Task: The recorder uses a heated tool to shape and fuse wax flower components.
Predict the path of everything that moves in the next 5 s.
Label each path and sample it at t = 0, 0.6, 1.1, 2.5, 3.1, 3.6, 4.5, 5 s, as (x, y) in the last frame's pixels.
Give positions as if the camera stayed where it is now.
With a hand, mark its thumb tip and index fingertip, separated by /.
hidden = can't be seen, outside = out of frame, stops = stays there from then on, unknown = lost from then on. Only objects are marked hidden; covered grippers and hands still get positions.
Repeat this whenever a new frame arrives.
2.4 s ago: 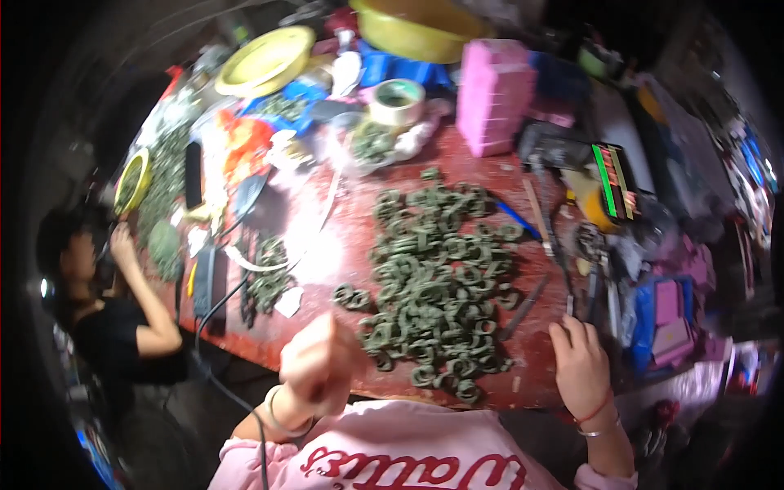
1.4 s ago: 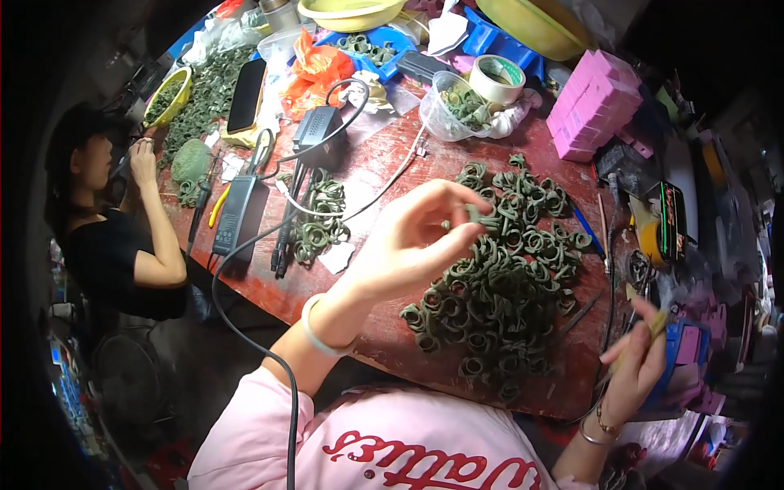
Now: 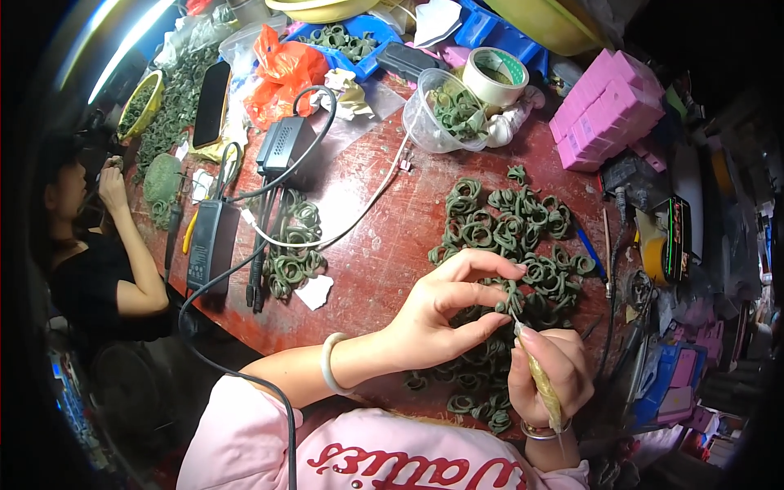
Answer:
yellow-handled craft knife: (543, 382) (599, 390) (632, 367) (576, 381) stops
black soldering iron: (631, 341) (631, 341) hidden (560, 340) (559, 340) (569, 341) (566, 341) (561, 344)
left hand: (499, 321)/(517, 305) (500, 317)/(505, 302) (496, 315)/(511, 305) (499, 315)/(502, 301) (498, 316)/(502, 300) (500, 319)/(501, 304) (490, 274)/(512, 269) (500, 313)/(514, 271)
right hand: (511, 347)/(529, 334) (575, 355)/(586, 333) (632, 345)/(645, 343) (554, 353)/(579, 341) (552, 353)/(577, 342) (565, 354)/(584, 342) (558, 353)/(578, 341) (554, 355)/(577, 344)

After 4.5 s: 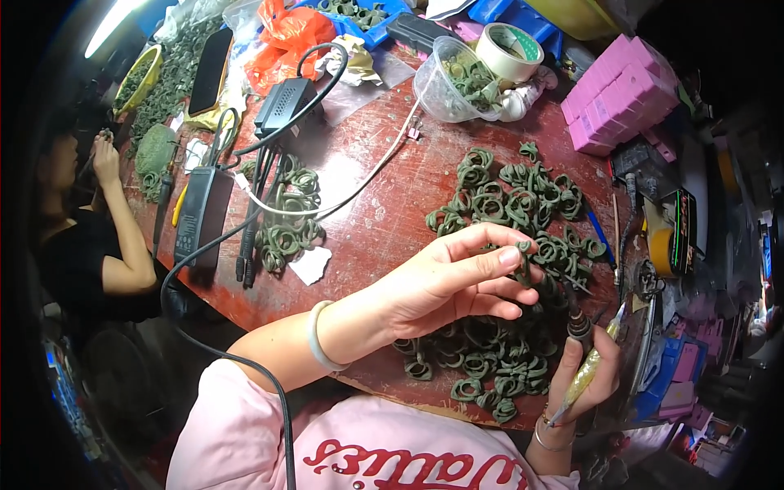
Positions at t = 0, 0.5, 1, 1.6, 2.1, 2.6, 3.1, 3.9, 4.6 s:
green wax flower ring: (523, 263) (522, 268) (520, 273) (520, 275) (531, 289) (539, 292) (541, 288) (545, 295) (547, 298)
yellow-handled craft knife: (588, 369) (587, 366) (580, 367) (579, 368) (601, 348) (604, 336) (645, 339) (635, 317) (633, 303)
black soldering iron: (579, 325) (574, 328) (562, 324) (561, 324) (590, 294) (592, 262) (641, 300) (613, 312) (669, 317)
left hand: (506, 247)/(527, 244) (514, 291)/(529, 246) (507, 291)/(530, 250) (509, 297)/(529, 253) (524, 308)/(527, 290) (523, 321)/(529, 301) (521, 311)/(529, 294) (525, 319)/(530, 302) (525, 310)/(531, 299)
right hand: (570, 337)/(590, 326) (566, 339)/(589, 328) (554, 338)/(581, 327) (553, 338)/(582, 326) (552, 323)/(587, 298) (559, 299)/(578, 278) (602, 303)/(618, 268) (561, 306)/(578, 299) (605, 292)/(617, 286)

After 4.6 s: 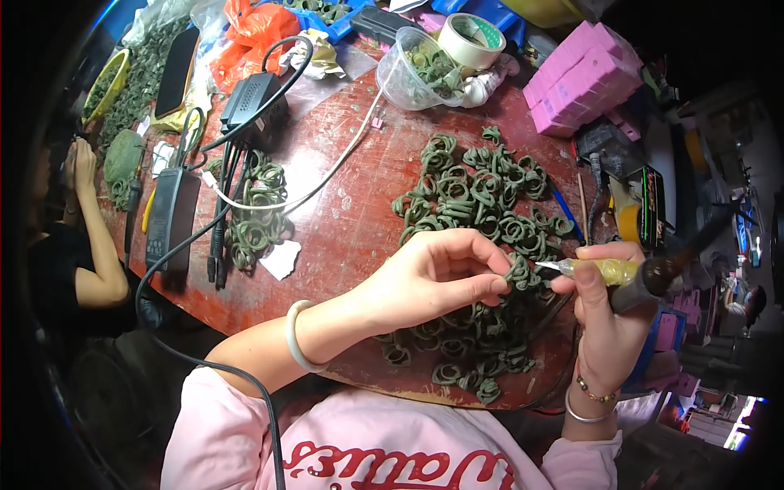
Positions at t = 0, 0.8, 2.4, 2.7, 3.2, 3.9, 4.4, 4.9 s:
green wax flower ring: (519, 273) (520, 281) (523, 291) (518, 303) (524, 285) (519, 291) stops
yellow-handled craft knife: (606, 271) (596, 289) (606, 301) (599, 306) (616, 310) (600, 307) (598, 308) (605, 304)
black soldering iron: (644, 283) (605, 307) (607, 323) (591, 327) (639, 333) (598, 327) (579, 324) (591, 322)
left hand: (498, 286)/(503, 275) (497, 290)/(500, 284) (501, 284)/(521, 275) (500, 301)/(519, 291) (498, 286)/(512, 278) (503, 291)/(511, 285) (502, 289)/(513, 282) (501, 294)/(513, 290)
right hand: (578, 262)/(589, 256) (537, 283)/(558, 280) (556, 288)/(557, 278) (532, 305)/(543, 288) (580, 301)/(580, 286) (541, 300)/(549, 284) (533, 301)/(542, 284) (539, 297)/(542, 290)

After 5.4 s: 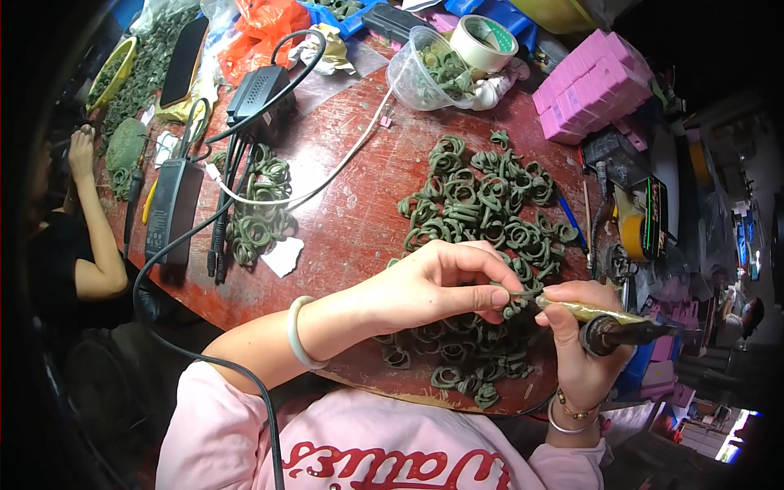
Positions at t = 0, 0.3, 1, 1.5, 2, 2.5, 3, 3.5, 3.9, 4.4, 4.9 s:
green wax flower ring: (521, 300) (519, 299) (512, 281) (509, 276) (510, 277) (512, 277) (513, 276) (516, 272) (513, 273) (514, 280) (510, 270)
yellow-handled craft knife: (603, 316) (602, 325) (591, 325) (586, 323) (590, 319) (589, 315) (588, 305) (616, 307) (602, 343) (595, 316) (593, 343)
black soldering iron: (606, 334) (605, 346) (592, 346) (583, 343) (580, 337) (587, 331) (602, 324) (634, 321) (591, 306) (623, 347) (584, 304)
left hand: (504, 300)/(519, 298) (503, 295)/(519, 294) (502, 301)/(509, 286) (501, 298)/(508, 279) (502, 296)/(511, 279) (501, 295)/(511, 280) (499, 291)/(510, 275) (495, 268)/(511, 260) (496, 263)/(511, 255) (500, 281)/(515, 273) (494, 267)/(508, 256)
right hand: (541, 310)/(554, 291) (536, 316)/(553, 295) (538, 309)/(546, 292) (527, 305)/(540, 287) (527, 304)/(544, 283) (540, 298)/(545, 284) (542, 295)/(553, 278) (581, 291)/(587, 275) (558, 311)/(589, 294) (576, 309)/(577, 287) (567, 324)/(588, 306)

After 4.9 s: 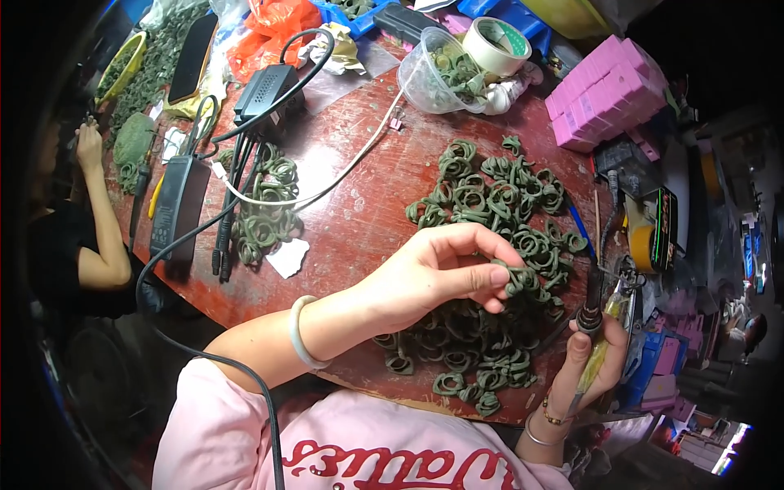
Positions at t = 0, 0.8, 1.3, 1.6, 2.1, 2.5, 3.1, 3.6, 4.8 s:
green wax flower ring: (516, 281) (519, 308) (520, 295) (516, 287) (512, 271) (511, 274) (502, 265) stops
yellow-handled craft knife: (597, 355) (584, 337) (582, 348) (580, 355) (587, 364) (577, 358) (581, 362) (573, 363) (571, 356)
black soldering iron: (589, 316) (568, 281) (571, 289) (571, 297) (579, 325) (561, 321) (568, 324) (559, 323) (548, 318)
left hand: (500, 277)/(514, 266) (511, 280)/(534, 283) (514, 325)/(537, 277) (508, 313)/(534, 268) (499, 270)/(526, 246) (500, 273)/(521, 248) (495, 290)/(514, 239) (491, 279)/(495, 231) (492, 283)/(506, 264)
right hand: (571, 335)/(593, 318) (529, 311)/(564, 283) (521, 318)/(564, 291) (533, 322)/(567, 294) (575, 342)/(584, 325) (556, 335)/(570, 323) (562, 338)/(576, 326) (552, 337)/(570, 325) (542, 333)/(566, 322)

